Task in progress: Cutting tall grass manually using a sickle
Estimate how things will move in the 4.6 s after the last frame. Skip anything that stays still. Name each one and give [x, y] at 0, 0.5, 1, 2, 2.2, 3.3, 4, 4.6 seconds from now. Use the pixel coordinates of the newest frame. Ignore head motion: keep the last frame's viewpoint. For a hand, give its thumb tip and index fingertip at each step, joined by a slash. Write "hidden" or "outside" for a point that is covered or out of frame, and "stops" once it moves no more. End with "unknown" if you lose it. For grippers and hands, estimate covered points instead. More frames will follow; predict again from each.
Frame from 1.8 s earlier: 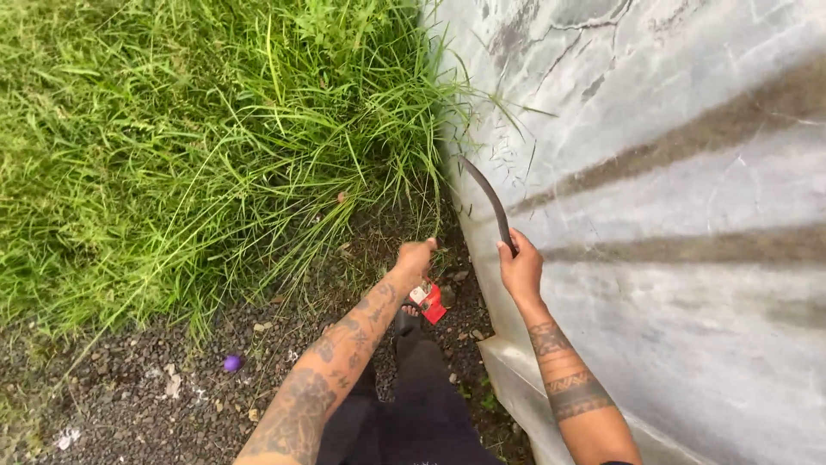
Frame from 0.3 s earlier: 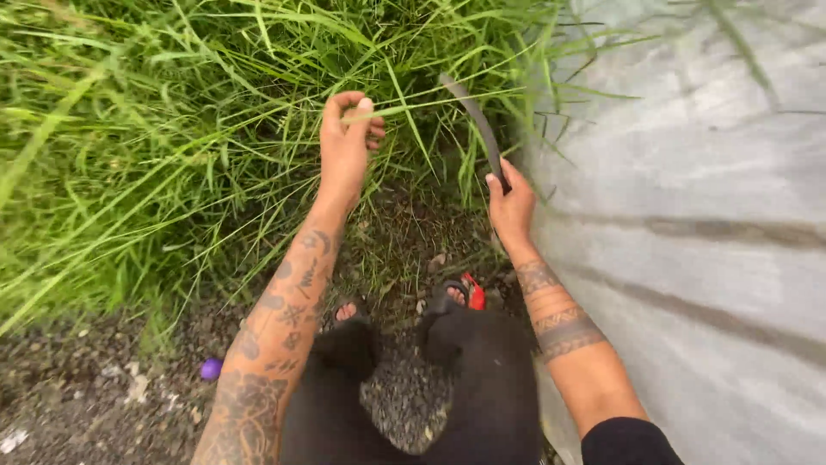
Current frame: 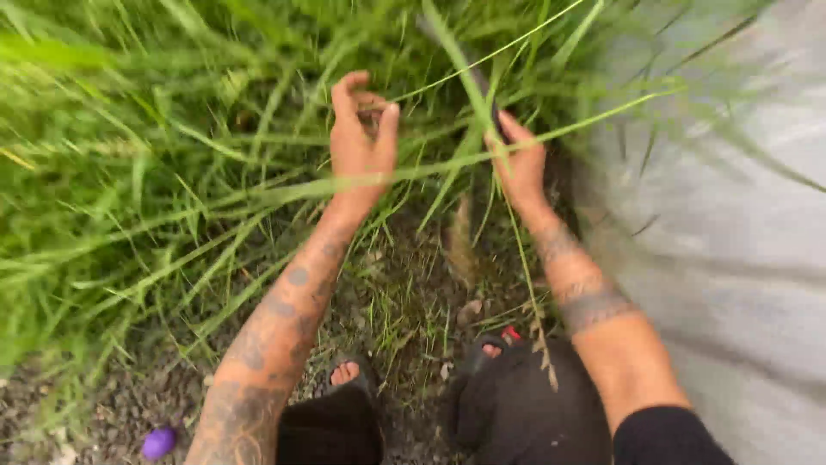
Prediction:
curved metal sickle: [472, 78] [455, 132] [462, 174] [453, 150] [476, 160] [465, 147] [460, 159] [456, 167]
bundle of long grass stalks: hidden [369, 171] [394, 177] [378, 170] [383, 178] [379, 167] [396, 176] [366, 203]
left hand: [391, 105]/[369, 78] [402, 196]/[382, 170] [413, 184]/[391, 192] [396, 195]/[389, 202] [402, 199]/[393, 186] [397, 211]/[385, 201] [416, 201]/[400, 195] [399, 188]/[377, 166]
right hand: [486, 135]/[495, 111] [473, 171]/[480, 161] [471, 201]/[475, 193] [455, 186]/[453, 177] [489, 182]/[492, 183] [460, 174]/[464, 169] [572, 159]/[568, 156] [475, 202]/[469, 206]

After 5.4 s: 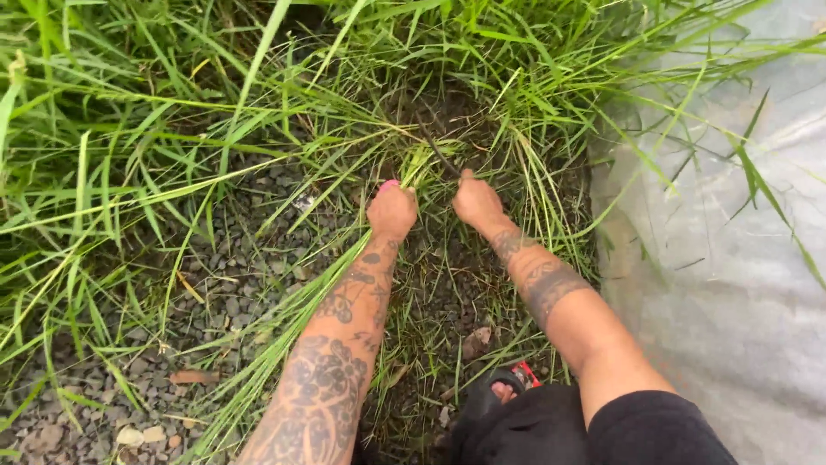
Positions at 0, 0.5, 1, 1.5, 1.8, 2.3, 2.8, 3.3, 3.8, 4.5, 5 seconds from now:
curved metal sickle: [432, 146] [453, 156] [438, 151] [432, 149] [449, 166] [419, 143] [440, 173] [449, 150] [440, 159] [432, 147] [426, 143]
bundle of long grass stalks: [381, 217] [366, 186] [364, 187] [369, 194] [383, 198] [374, 209] [376, 211] [351, 153] [374, 170] [387, 199] [380, 196]
left hand: [416, 190]/[404, 199] [409, 166]/[416, 117] [408, 172]/[395, 189] [416, 178]/[395, 190] [416, 191]/[406, 198] [405, 197]/[400, 204] [409, 200]/[405, 205] [386, 150]/[381, 144] [411, 148]/[410, 160] [424, 178]/[419, 191] [423, 162]/[410, 188]
right hand: [457, 199]/[463, 187] [479, 208]/[484, 196] [457, 188]/[457, 177] [465, 195]/[461, 184] [468, 195]/[469, 200] [435, 175]/[442, 180] [468, 209]/[471, 206] [455, 198]/[449, 204] [449, 204]/[446, 215] [445, 186]/[445, 200] [448, 171]/[448, 185]

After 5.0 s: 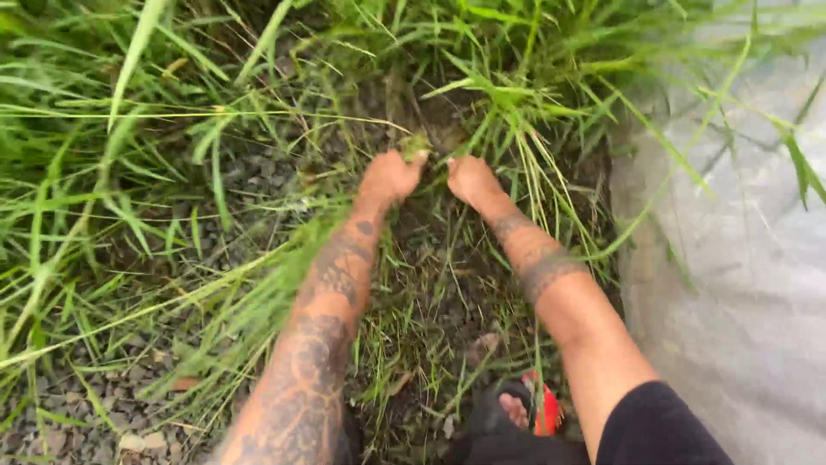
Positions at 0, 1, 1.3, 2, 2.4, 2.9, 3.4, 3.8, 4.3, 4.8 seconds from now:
curved metal sickle: [426, 132] [434, 165] [446, 172] [480, 192] [473, 188] [428, 158] [426, 149] [424, 141] [461, 190] [433, 176]
bundle of long grass stalks: [374, 191] [389, 207] [360, 184] [337, 174] [367, 184] [376, 199] [380, 207] [174, 210] [332, 167] [362, 191]
left hand: [419, 154]/[407, 182] [425, 177]/[421, 197] [404, 187]/[399, 196] [398, 170]/[375, 167] [397, 172]/[395, 178] [400, 175]/[399, 189] [411, 195]/[401, 201] [193, 184]/[184, 192] [355, 150]/[350, 145] [396, 183]/[380, 189]
right hand: [450, 162]/[451, 177] [436, 184]/[442, 194] [441, 200]/[445, 210] [491, 229]/[497, 243] [489, 227]/[491, 241] [437, 186]/[435, 197] [430, 201]/[436, 216] [437, 184]/[432, 196] [479, 233]/[479, 248] [431, 207]/[431, 218]

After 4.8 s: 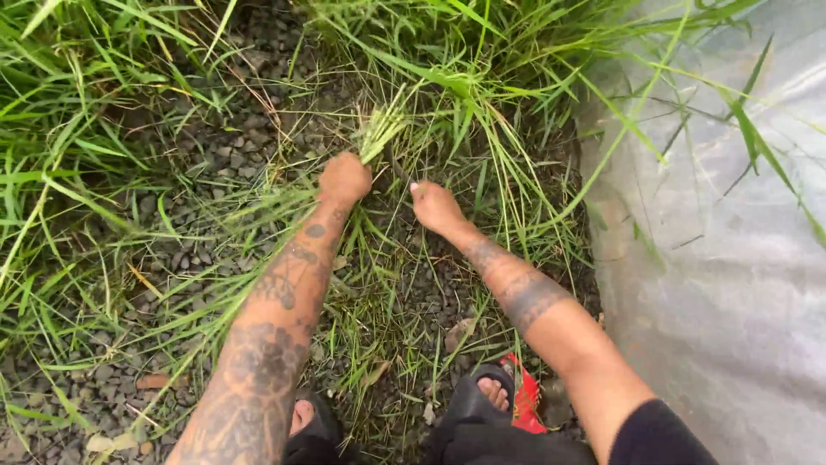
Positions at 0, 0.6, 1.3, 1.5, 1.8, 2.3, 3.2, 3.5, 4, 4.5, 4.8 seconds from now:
curved metal sickle: [409, 163] [366, 160] [591, 105] [544, 149] [500, 154] [503, 150] [406, 198] [386, 222] [427, 185] [448, 200] [438, 215]
bundle of long grass stalks: [339, 181] [287, 186] [311, 155] [364, 165] [387, 173] [269, 166] [240, 208] [250, 235] [231, 168] [264, 199] [335, 230]
pink plastic ball: [327, 206] [327, 206] [327, 206] [327, 206] [327, 206] [327, 206] [327, 206] [341, 191] [367, 164] [367, 209] [367, 209]
left hand: [373, 173]/[358, 179] [325, 172]/[319, 184] [366, 155]/[344, 146] [418, 157]/[384, 141] [415, 151]/[413, 157] [302, 136]/[293, 147] [292, 215]/[266, 201] [293, 224]/[278, 226] [273, 133]/[271, 143] [311, 189]/[295, 185] [380, 216]/[357, 210]
right hand: [408, 194]/[409, 206] [390, 195]/[401, 209] [601, 165]/[586, 168] [561, 183]/[547, 182] [529, 190]/[513, 192] [530, 199]/[514, 202] [446, 234]/[447, 225] [428, 252]/[430, 240] [448, 210]/[442, 198] [484, 232]/[484, 220] [477, 246]/[475, 232]

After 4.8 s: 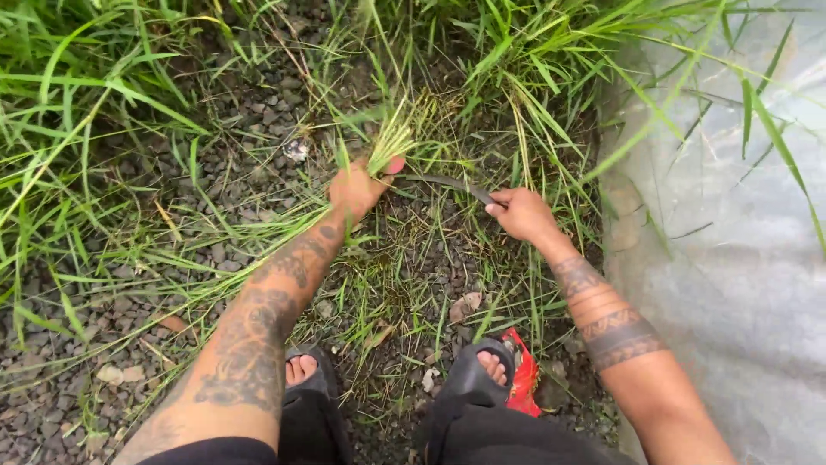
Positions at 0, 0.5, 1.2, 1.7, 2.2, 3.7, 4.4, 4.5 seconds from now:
curved metal sickle: [453, 183] [457, 164] [504, 61] [585, 175] [587, 212] [561, 227] [565, 187] [559, 172]
bundle of long grass stalks: [352, 190] [362, 159] [300, 131] [439, 114] [470, 122] [496, 120] [459, 125] [459, 126]
pink plastic ball: [391, 163] [406, 140] [365, 66] [362, 57] stops
left hand: [396, 180]/[374, 174] [420, 155]/[396, 146] [349, 131]/[337, 122] [485, 113]/[473, 65] [507, 113]/[533, 94] [511, 96]/[498, 107] [481, 114]/[477, 118] [481, 118]/[478, 121]
right hand: [488, 215]/[487, 204] [486, 200]/[481, 186] [535, 125]/[539, 110] [602, 207]/[592, 207] [610, 251]/[597, 249] [577, 247]/[571, 245] [586, 220]/[578, 216] [578, 209]/[568, 206]

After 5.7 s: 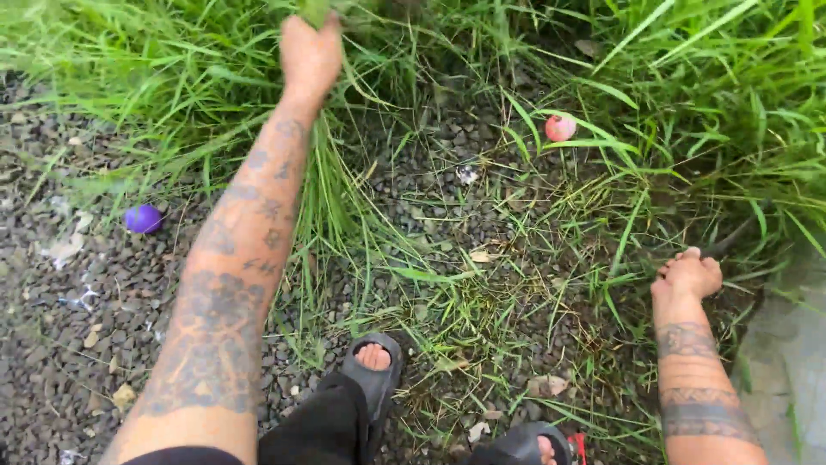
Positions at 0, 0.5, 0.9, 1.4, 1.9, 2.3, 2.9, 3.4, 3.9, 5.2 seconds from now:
curved metal sickle: [725, 242] [572, 170] [642, 198] [728, 290] [674, 225] [645, 200] [474, 129] [511, 82] hidden hidden
bundle of long grass stalks: [316, 90] [320, 104] [464, 128] [582, 153] [475, 103] [431, 102] [304, 89] [370, 59] hidden hidden
left hand: [334, 17]/[333, 28] [363, 72]/[334, 66] [522, 127]/[511, 125] [648, 141]/[627, 137] [518, 62]/[518, 75] [475, 52]/[469, 69] [333, 23]/[340, 35] [412, 21]/[415, 45] unknown
right hand: [690, 253]/[693, 259] [568, 210]/[578, 197] [637, 247]/[646, 239] [704, 327]/[706, 327] [655, 259]/[663, 259] [622, 247]/[627, 243] [487, 181]/[484, 175] [531, 152]/[525, 146] unknown

